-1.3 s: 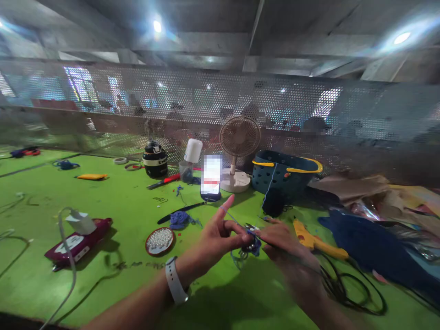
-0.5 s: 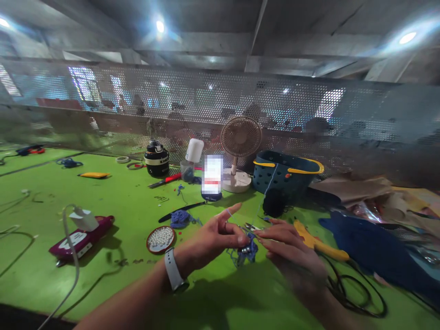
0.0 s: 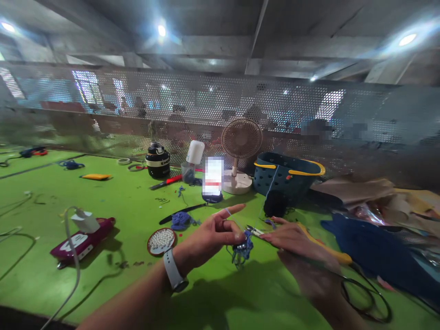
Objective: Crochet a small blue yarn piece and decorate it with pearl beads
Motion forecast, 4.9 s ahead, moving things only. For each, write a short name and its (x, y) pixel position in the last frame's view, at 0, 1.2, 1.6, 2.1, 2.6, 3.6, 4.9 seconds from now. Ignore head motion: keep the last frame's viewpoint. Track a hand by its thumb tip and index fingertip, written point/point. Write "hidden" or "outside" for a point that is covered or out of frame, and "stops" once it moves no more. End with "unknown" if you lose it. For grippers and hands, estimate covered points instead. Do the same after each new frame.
small blue crochet piece with beads: (243, 248) (256, 248) (253, 243) (256, 255) (251, 255) (242, 273) (237, 249)
green-handled crochet hook: (292, 254) (286, 246) (277, 254) (283, 250) (290, 246) (276, 244) (278, 250)
left hand: (244, 238)/(245, 207) (257, 245)/(245, 208) (256, 240)/(238, 205) (261, 252)/(257, 221) (249, 254)/(258, 233) (242, 273)/(257, 254) (239, 244)/(249, 225)
right hand: (277, 250)/(269, 244) (268, 245)/(261, 237) (263, 245)/(256, 237) (265, 255)/(254, 245) (279, 243)/(268, 236) (271, 241)/(264, 245) (262, 250)/(252, 245)

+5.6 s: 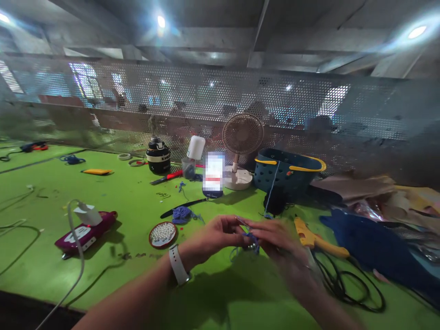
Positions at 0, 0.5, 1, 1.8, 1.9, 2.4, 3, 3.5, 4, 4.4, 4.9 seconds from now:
small blue crochet piece with beads: (252, 243) (250, 238) (247, 236) (249, 235) (249, 234) (252, 232) (245, 231) (245, 231) (245, 231) (247, 231) (252, 234)
green-handled crochet hook: (274, 246) (278, 237) (276, 235) (279, 239) (279, 240) (278, 238) (276, 237) (289, 237) (293, 237) (286, 226) (281, 233)
left hand: (253, 239)/(256, 224) (255, 233)/(249, 212) (255, 229)/(247, 209) (253, 225)/(244, 205) (253, 224)/(243, 204) (254, 228)/(240, 203) (248, 221)/(240, 198) (247, 221)/(242, 200) (247, 221)/(243, 201) (250, 224)/(246, 206) (255, 227)/(248, 207)
right hand: (259, 238)/(254, 233) (261, 232)/(255, 227) (260, 229)/(256, 224) (261, 234)/(258, 224) (262, 233)/(259, 226) (259, 239)/(249, 232) (268, 237)/(263, 232) (276, 234)/(271, 230) (278, 231)/(272, 229) (278, 223)/(274, 221) (267, 230)/(263, 224)

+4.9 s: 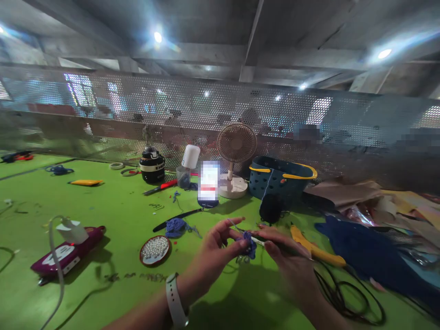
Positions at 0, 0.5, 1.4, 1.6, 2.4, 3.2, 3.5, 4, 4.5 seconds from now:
small blue crochet piece with beads: (248, 247) (247, 252) (234, 249) (237, 252) (233, 249) (246, 250) (244, 257) (248, 252) (235, 256)
green-handled crochet hook: (276, 246) (279, 246) (284, 247) (281, 238) (282, 241) (275, 256) (269, 248) (274, 249) (280, 251)
left hand: (251, 240)/(243, 218) (253, 242)/(244, 220) (241, 236)/(245, 224) (242, 240)/(246, 226) (239, 236)/(243, 225) (251, 242)/(221, 202) (248, 249)/(234, 213) (251, 245)/(227, 204) (238, 248)/(240, 216)
right hand: (263, 242)/(259, 236) (256, 250)/(248, 244) (273, 251)/(268, 244) (276, 237)/(271, 236) (275, 241)/(272, 238) (260, 247)/(253, 242) (262, 259)/(254, 250) (258, 251)/(250, 246) (271, 262)/(263, 255)

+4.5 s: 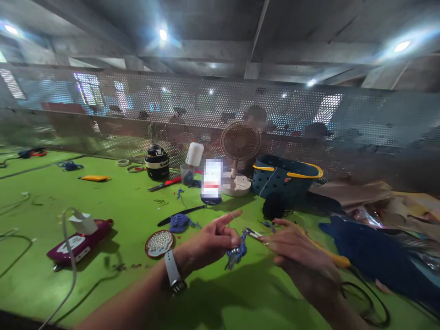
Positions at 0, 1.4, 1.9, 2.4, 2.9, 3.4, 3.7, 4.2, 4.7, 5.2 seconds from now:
small blue crochet piece with beads: (237, 251) (245, 257) (249, 247) (246, 247) (248, 247) (245, 248) (243, 250) (244, 252) stops
green-handled crochet hook: (282, 247) (278, 254) (281, 251) (282, 246) (278, 249) (285, 239) (286, 235) (286, 237) (286, 244) (276, 245)
left hand: (240, 244)/(242, 214) (254, 243)/(240, 207) (253, 245)/(238, 205) (250, 239)/(237, 205) (252, 239)/(240, 208) (249, 243)/(248, 227) (248, 248)/(250, 242) (250, 249)/(250, 246) (246, 252)/(254, 237) (252, 243)/(242, 211)
right hand: (273, 258)/(264, 251) (257, 251)/(255, 247) (259, 246)/(252, 236) (261, 243)/(256, 234) (262, 246)/(255, 235) (269, 239)/(264, 233) (274, 233)/(267, 230) (269, 235)/(264, 233) (264, 240)/(258, 240) (259, 254)/(245, 241)

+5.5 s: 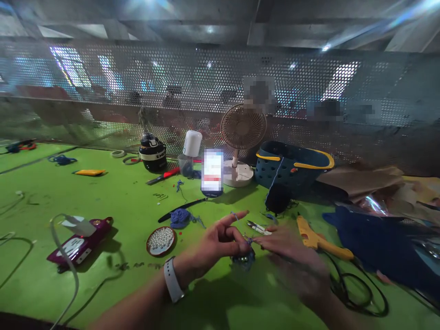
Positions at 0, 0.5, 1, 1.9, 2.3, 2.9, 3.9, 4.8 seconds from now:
small blue crochet piece with beads: (243, 256) (249, 257) (247, 249) (244, 252) (238, 256) (242, 252) (249, 246) (246, 252)
green-handled crochet hook: (276, 254) (284, 240) (288, 245) (271, 247) (266, 248) (285, 242) (288, 253) (272, 247)
left hand: (251, 250)/(248, 214) (257, 252)/(255, 220) (254, 239)/(249, 217) (250, 240)/(250, 217) (246, 240)/(251, 218) (250, 243)/(251, 220) (257, 251)/(232, 202) (251, 242)/(232, 208)
right hand: (267, 254)/(259, 247) (272, 236)/(267, 234) (268, 239)/(263, 236) (269, 258)/(262, 252) (276, 261)/(266, 257) (274, 242)/(269, 240) (267, 242)/(261, 239) (264, 259)/(254, 246)

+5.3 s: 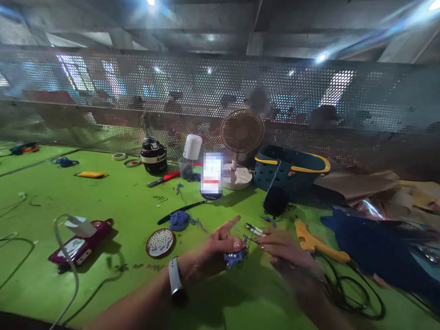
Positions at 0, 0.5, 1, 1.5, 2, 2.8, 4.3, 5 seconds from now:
small blue crochet piece with beads: (236, 257) (234, 258) (243, 252) stops
green-handled crochet hook: (260, 245) (286, 246) (283, 243) (284, 247) (285, 244) (286, 254) (292, 262) (288, 261)
left hand: (242, 247)/(243, 218) (242, 247)/(248, 219) (252, 246)/(237, 209) (248, 237)/(237, 208) stops
right hand: (270, 259)/(262, 250) (276, 244)/(269, 241) (270, 236)/(262, 233) (266, 239)/(260, 236) (267, 235)/(260, 234) (269, 248)/(261, 242) (273, 252)/(264, 248) (269, 251)/(258, 247)

